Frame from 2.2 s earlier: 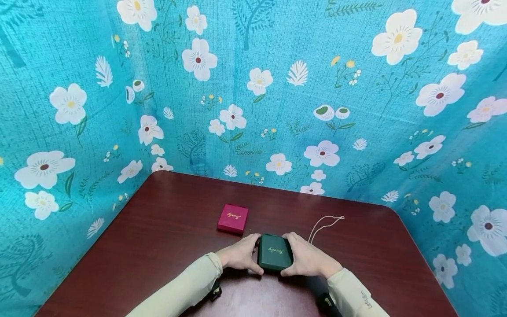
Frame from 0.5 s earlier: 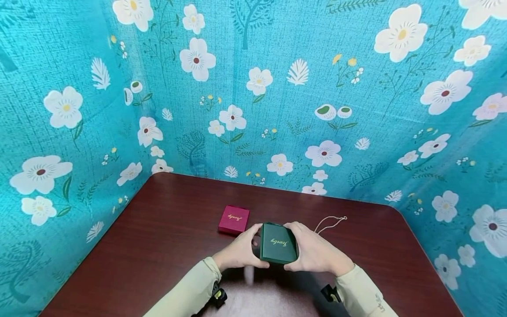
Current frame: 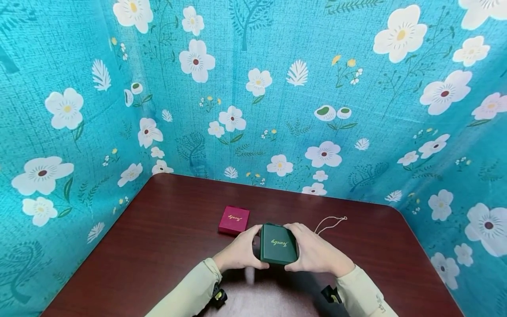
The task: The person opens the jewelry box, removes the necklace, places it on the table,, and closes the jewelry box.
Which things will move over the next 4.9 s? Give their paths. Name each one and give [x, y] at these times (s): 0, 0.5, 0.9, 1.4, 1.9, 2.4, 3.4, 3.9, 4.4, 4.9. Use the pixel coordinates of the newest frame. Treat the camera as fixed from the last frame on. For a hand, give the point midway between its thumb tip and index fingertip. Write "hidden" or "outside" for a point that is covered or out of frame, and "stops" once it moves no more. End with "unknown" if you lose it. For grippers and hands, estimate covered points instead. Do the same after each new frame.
green jewelry box lid: [280, 243] [279, 243] [279, 240] [292, 239] [313, 241] [329, 252] [351, 267] stops
left hand: [274, 247] [274, 247] [272, 246] [269, 245] [266, 242] [265, 241] [264, 240] [265, 241] [266, 244] [268, 246]
right hand: [286, 249] [286, 248] [287, 244] [300, 243] [321, 245] [338, 255] [362, 274] [362, 274] [339, 257] [308, 251]

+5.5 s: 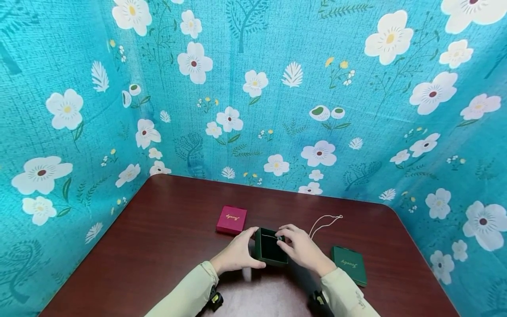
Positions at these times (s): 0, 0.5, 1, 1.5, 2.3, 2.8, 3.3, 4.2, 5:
silver pendant necklace: [275, 237] [274, 240] [271, 244] [270, 246] stops
left hand: [268, 246] [267, 250] [265, 257] [262, 261] stops

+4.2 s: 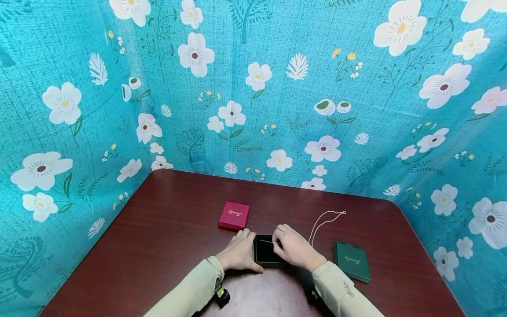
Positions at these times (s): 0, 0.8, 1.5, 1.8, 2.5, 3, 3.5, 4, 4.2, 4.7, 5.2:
black foam insert: [269, 251] [269, 251] [269, 250] [270, 250] [270, 251] [270, 251] [272, 249] [272, 247] [273, 244] [273, 238] [270, 234]
silver pendant necklace: [269, 242] [271, 243] [270, 242] [274, 247] [275, 249] [275, 251] [276, 249] [278, 247] [277, 244] [279, 237] [277, 234]
left hand: [264, 258] [264, 258] [264, 257] [264, 257] [264, 258] [267, 247] [266, 251] [266, 252] [266, 251] [265, 245] [270, 239]
right hand: [279, 244] [281, 246] [276, 239] [277, 239] [279, 239] [279, 240] [280, 239] [281, 235] [282, 233] [285, 227] [284, 227]

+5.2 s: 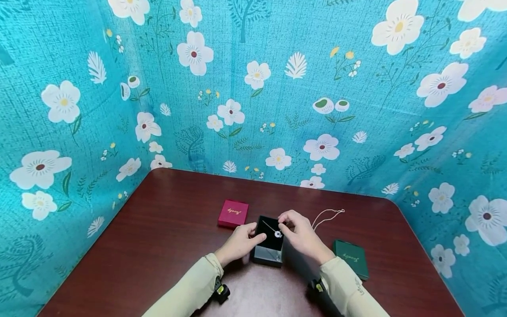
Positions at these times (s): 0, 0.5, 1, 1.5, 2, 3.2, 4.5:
silver pendant necklace: [276, 232] [274, 228] [272, 225] [274, 220] [272, 224] [273, 223] [275, 219]

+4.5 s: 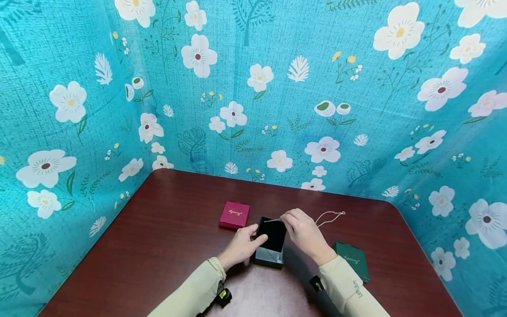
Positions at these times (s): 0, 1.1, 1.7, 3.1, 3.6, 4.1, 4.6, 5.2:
black foam insert: [272, 234] [274, 239] [276, 240] [278, 244] [279, 247] [278, 249] stops
silver pendant necklace: [276, 220] [281, 215] [284, 214] [289, 214] [291, 212] stops
left hand: [268, 239] [265, 243] [266, 244] [269, 247] [270, 248] [268, 250] [270, 252] [277, 253]
right hand: [286, 222] [289, 214] [292, 210] [299, 202] [301, 199] [301, 197] [301, 194] [305, 192]

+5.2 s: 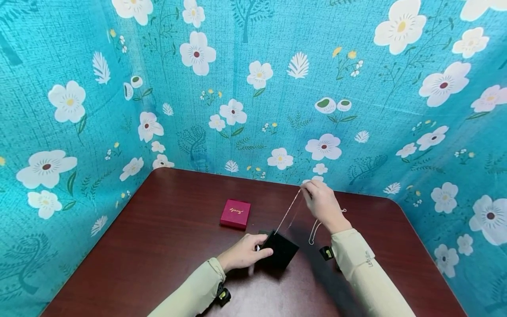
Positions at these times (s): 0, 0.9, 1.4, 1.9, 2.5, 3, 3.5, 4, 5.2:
silver pendant necklace: [293, 208] [295, 210] [299, 209] [301, 208] [301, 210] [304, 210] [304, 208] [303, 207] [334, 207]
right hand: [305, 190] [313, 185] [319, 182] [323, 182] [322, 186] [326, 187] [329, 182] [328, 179] [357, 177]

